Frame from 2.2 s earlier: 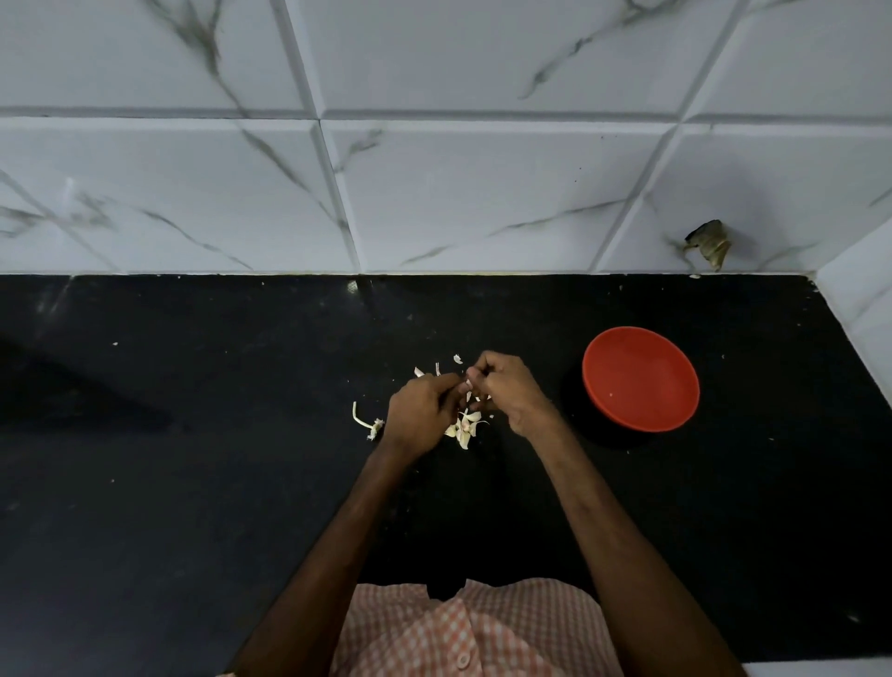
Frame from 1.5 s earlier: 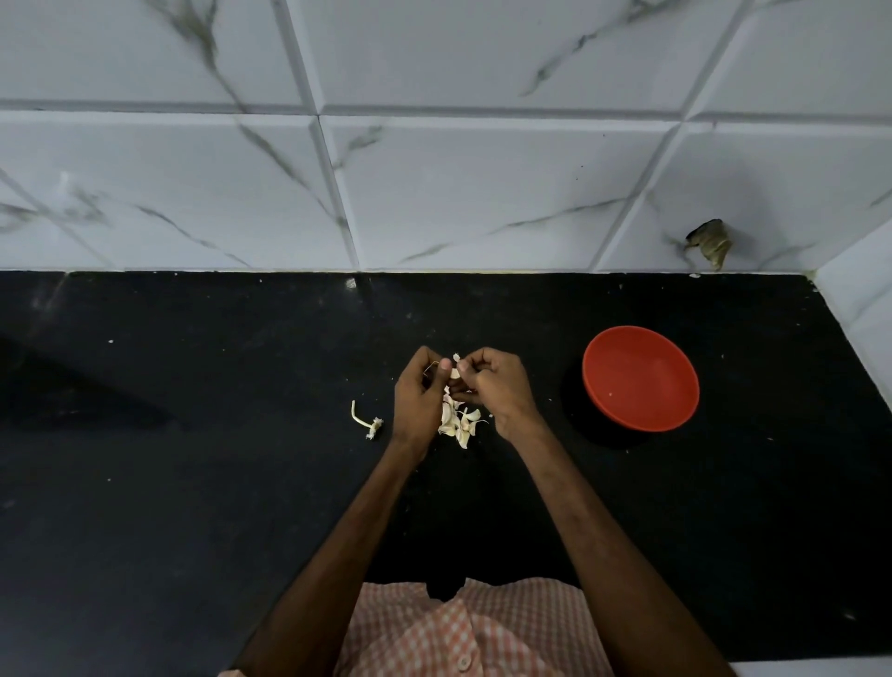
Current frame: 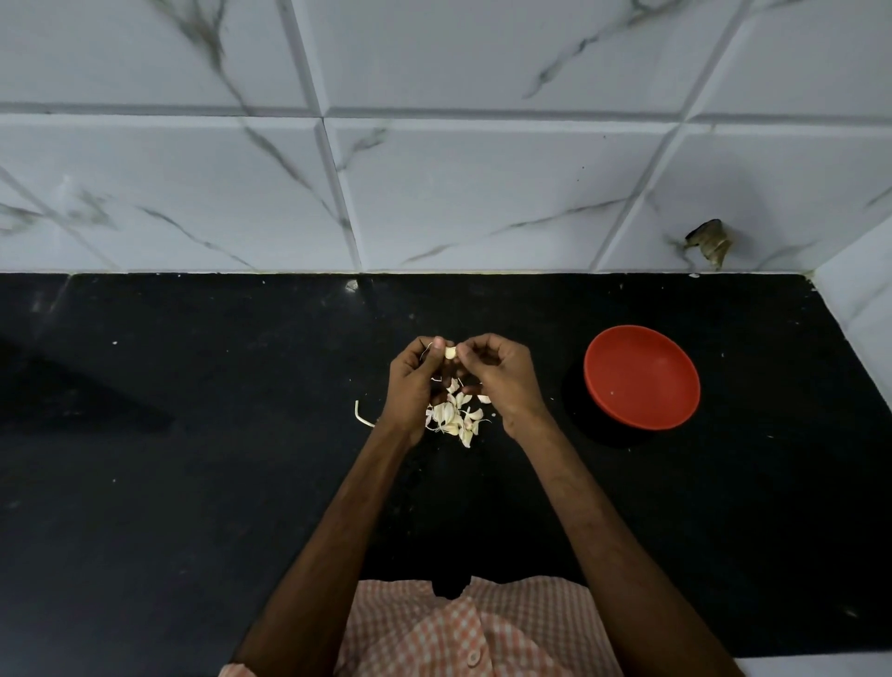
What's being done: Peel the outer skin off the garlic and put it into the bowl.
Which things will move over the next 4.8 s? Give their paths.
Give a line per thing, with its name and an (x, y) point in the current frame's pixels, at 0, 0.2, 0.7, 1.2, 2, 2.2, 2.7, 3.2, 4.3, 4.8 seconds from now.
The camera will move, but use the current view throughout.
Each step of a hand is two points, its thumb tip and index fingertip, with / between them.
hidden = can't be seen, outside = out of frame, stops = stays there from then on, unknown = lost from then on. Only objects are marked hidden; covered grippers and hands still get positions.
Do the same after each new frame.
left hand: (444, 342)/(457, 353) (449, 349)/(456, 347) (464, 366)/(460, 348) (462, 356)/(465, 344) (444, 355)/(461, 353) (444, 357)/(459, 356) (452, 357)/(458, 354) (450, 358)/(461, 361) (456, 361)/(468, 365) (449, 357)/(459, 352)
right hand: (460, 349)/(456, 352) (465, 349)/(457, 354) (473, 347)/(461, 358) (476, 341)/(468, 348) (488, 351)/(486, 354) (495, 362)/(490, 352) (463, 359)/(468, 360) (469, 356)/(476, 359) (472, 350)/(470, 352) (473, 360)/(472, 361)

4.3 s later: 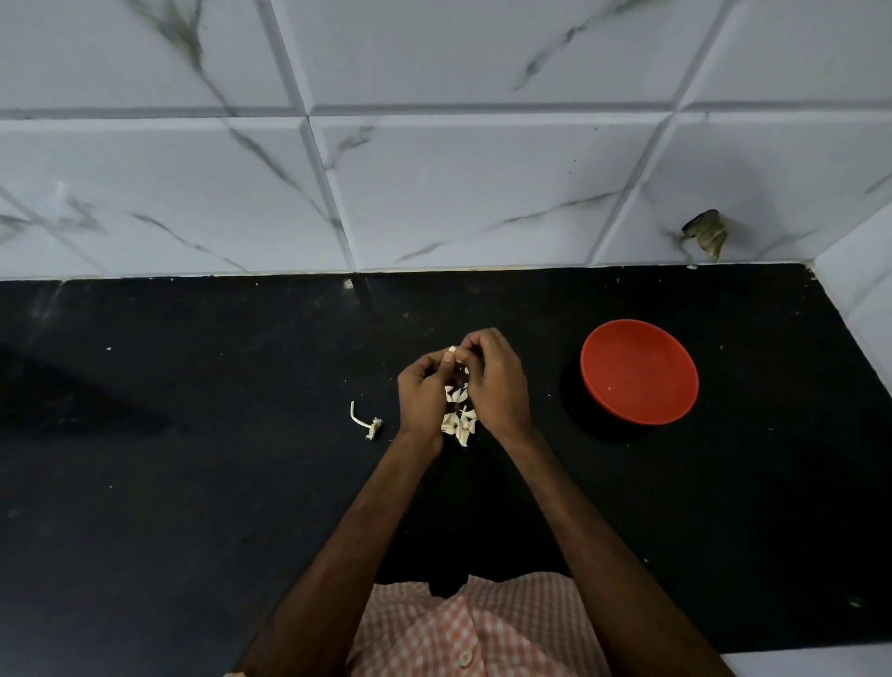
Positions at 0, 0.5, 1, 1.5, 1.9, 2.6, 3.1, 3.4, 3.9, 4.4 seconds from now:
garlic clove: (453, 350) (450, 351) (455, 351) (451, 350) (441, 356) (453, 357) (430, 356) (437, 355) (444, 366) (451, 377)
left hand: (450, 361)/(462, 364) (443, 356)/(453, 351) (450, 356)/(457, 350) (445, 356)/(456, 359) (435, 354)/(449, 357) (436, 359)/(451, 351) (433, 365)/(443, 342) (438, 366)/(447, 343) (443, 379)/(447, 342) (446, 382)/(459, 365)
right hand: (466, 349)/(464, 351) (466, 359)/(466, 360) (460, 350)/(466, 374) (466, 354)/(470, 364) (448, 346)/(449, 377) (460, 340)/(457, 364) (488, 357)/(483, 353) (457, 357)/(453, 351) (451, 369)/(454, 360) (458, 380)/(464, 377)

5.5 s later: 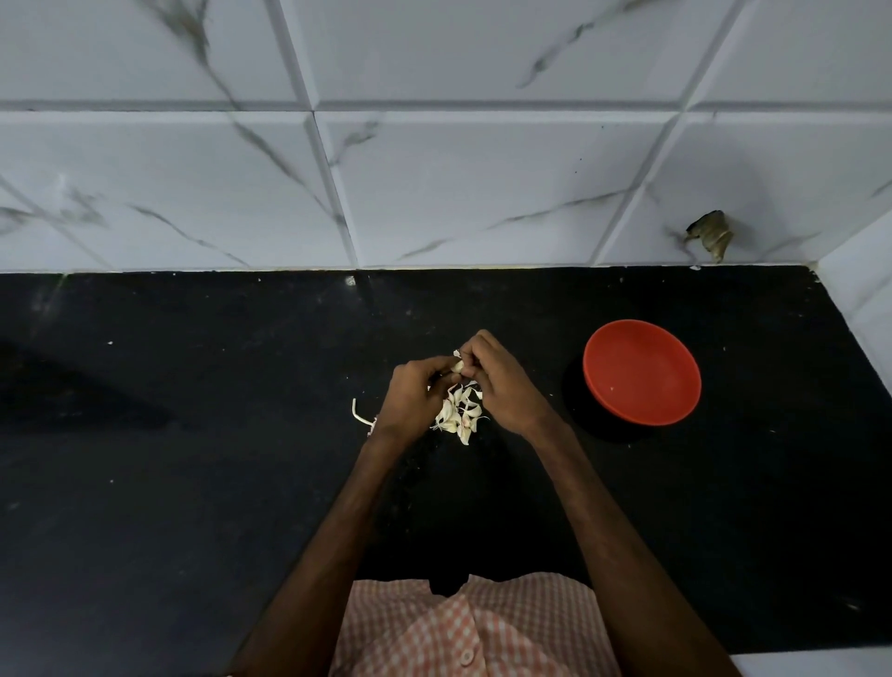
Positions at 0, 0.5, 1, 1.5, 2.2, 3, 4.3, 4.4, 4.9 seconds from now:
garlic clove: (457, 366) (460, 361) (456, 356) (460, 358) (419, 351) (431, 345) (436, 348) (438, 348) (444, 346)
left hand: (458, 375)/(465, 362) (461, 371)/(468, 365) (458, 364)/(460, 357) (452, 355)/(461, 350) (417, 346)/(425, 342) (427, 337)/(437, 340) (434, 352)/(442, 345) (435, 353)/(444, 348) (441, 352)/(447, 342)
right hand: (472, 367)/(468, 369) (482, 367)/(471, 366) (467, 359)/(472, 338) (468, 358)/(469, 354) (464, 372)/(463, 371) (441, 354)/(439, 357) (435, 353)/(442, 353) (438, 354)/(444, 354) (452, 345)/(453, 347)

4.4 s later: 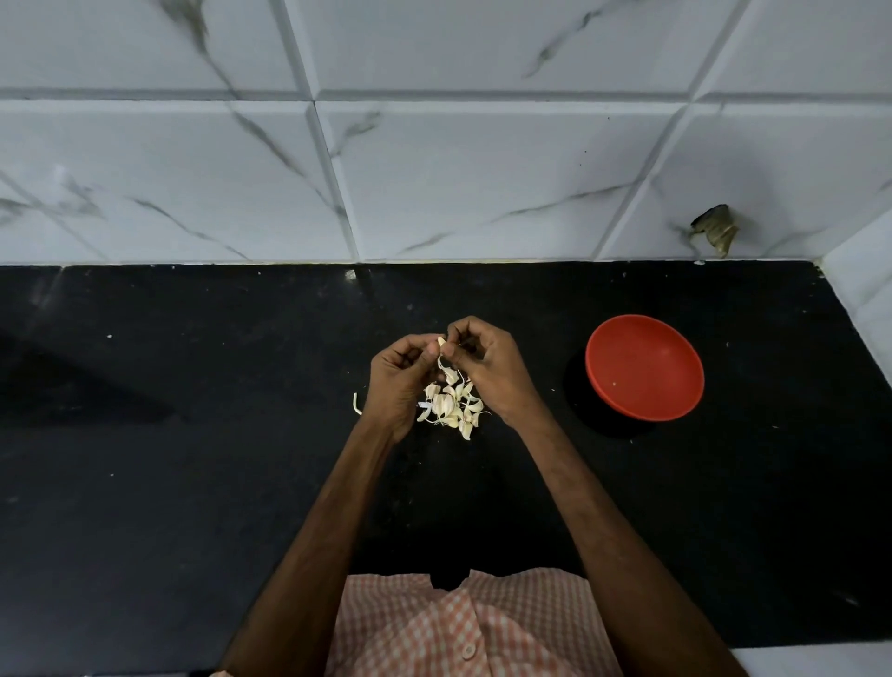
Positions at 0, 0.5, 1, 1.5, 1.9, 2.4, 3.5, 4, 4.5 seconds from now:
garlic clove: (440, 342) (446, 341) (444, 343) (448, 349) (452, 355) (454, 364) (442, 335) (436, 334) (436, 341)
left hand: (437, 348)/(446, 342) (443, 346)/(449, 337) (440, 346)/(442, 341) (444, 353)/(450, 351) (448, 357)/(452, 355) (450, 365)/(456, 361) (437, 339)/(448, 333) (435, 336)/(444, 337) (435, 340)/(447, 345)
right hand: (440, 348)/(446, 349) (454, 340)/(455, 341) (452, 344)/(455, 343) (449, 355)/(457, 350) (458, 360)/(458, 357) (450, 371)/(459, 363) (454, 353)/(459, 350) (457, 365)/(458, 363) (462, 349)/(458, 346)

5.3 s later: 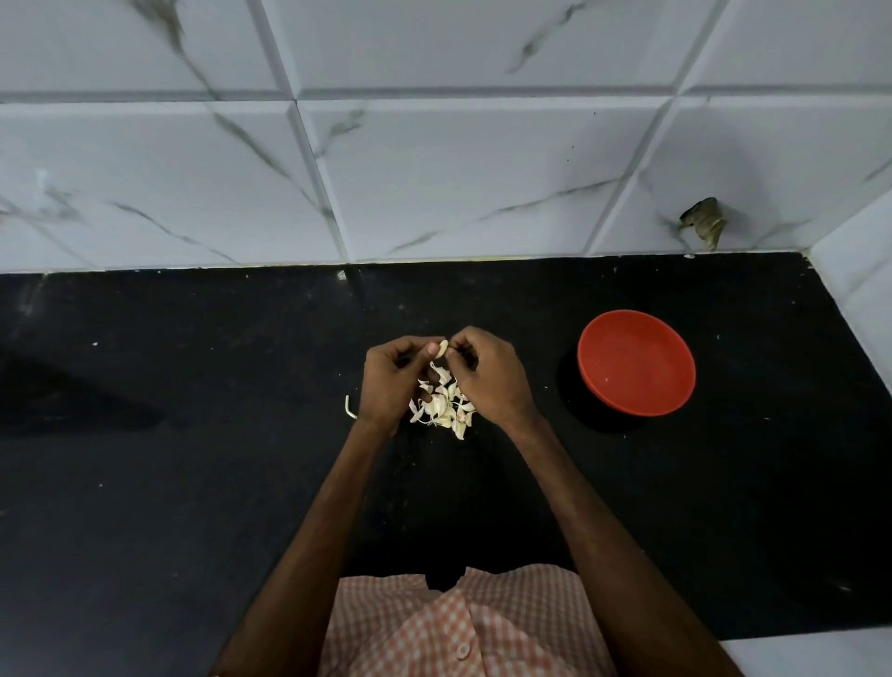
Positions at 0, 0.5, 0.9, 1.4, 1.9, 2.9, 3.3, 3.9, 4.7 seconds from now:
garlic clove: (442, 348) (446, 346) (448, 351) (453, 356) (446, 346) (446, 358) (423, 350) (568, 353) hidden
left hand: (434, 348)/(442, 345) (434, 353)/(444, 351) (444, 357)/(453, 353) (458, 365)/(458, 351) (448, 352)/(450, 345) (449, 362)/(448, 354) (424, 354)/(427, 352) (535, 350)/(551, 326) (494, 364)/(502, 354)
right hand: (449, 351)/(450, 355) (451, 348)/(456, 331) (450, 358)/(452, 338) (466, 361)/(458, 338) (460, 351)/(467, 324) (471, 348)/(466, 333) (473, 360)/(473, 353) (585, 330)/(552, 321) (578, 376)/(564, 372)

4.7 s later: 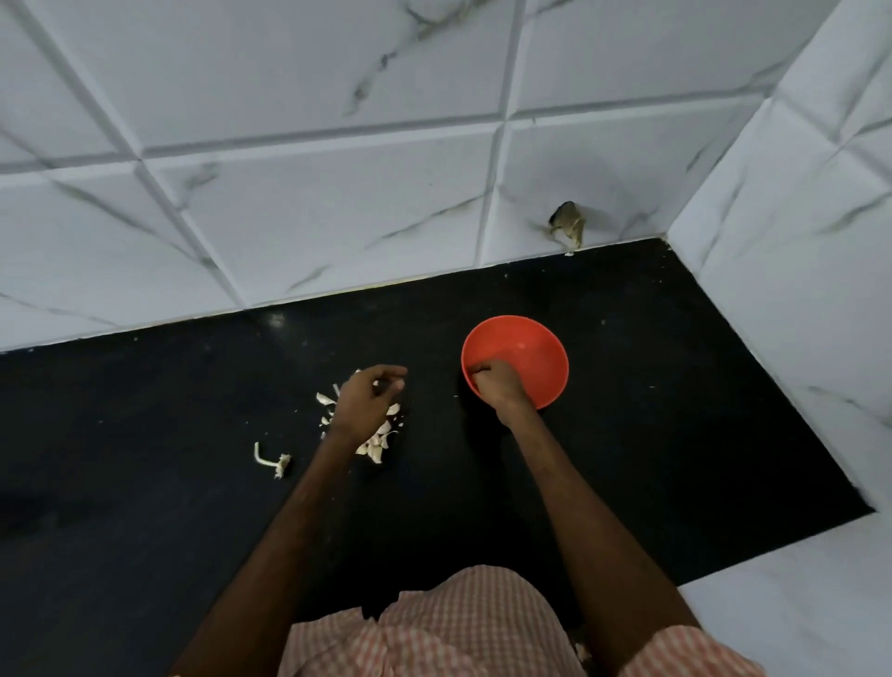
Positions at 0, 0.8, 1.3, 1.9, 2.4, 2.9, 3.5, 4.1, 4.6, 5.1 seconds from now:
garlic clove: hidden hidden (372, 413) (362, 393) (355, 380) (356, 382) (360, 394) (360, 388) stops
left hand: (394, 383)/(402, 371) (348, 419)/(349, 403) (375, 415)/(374, 430) (353, 389)/(351, 429) (345, 377)/(346, 415) (354, 385)/(361, 393) (358, 399)/(366, 402) (357, 392)/(360, 405) (354, 388)/(355, 399) (356, 389)/(356, 397)
right hand: (480, 380)/(469, 378) (396, 407)/(394, 405) (375, 401)/(382, 417) (367, 378)/(370, 407) (372, 379)/(363, 387) (369, 380)/(366, 384) (361, 403)/(365, 396) (359, 389)/(367, 387) (361, 387)/(366, 380) (371, 386)/(370, 387)

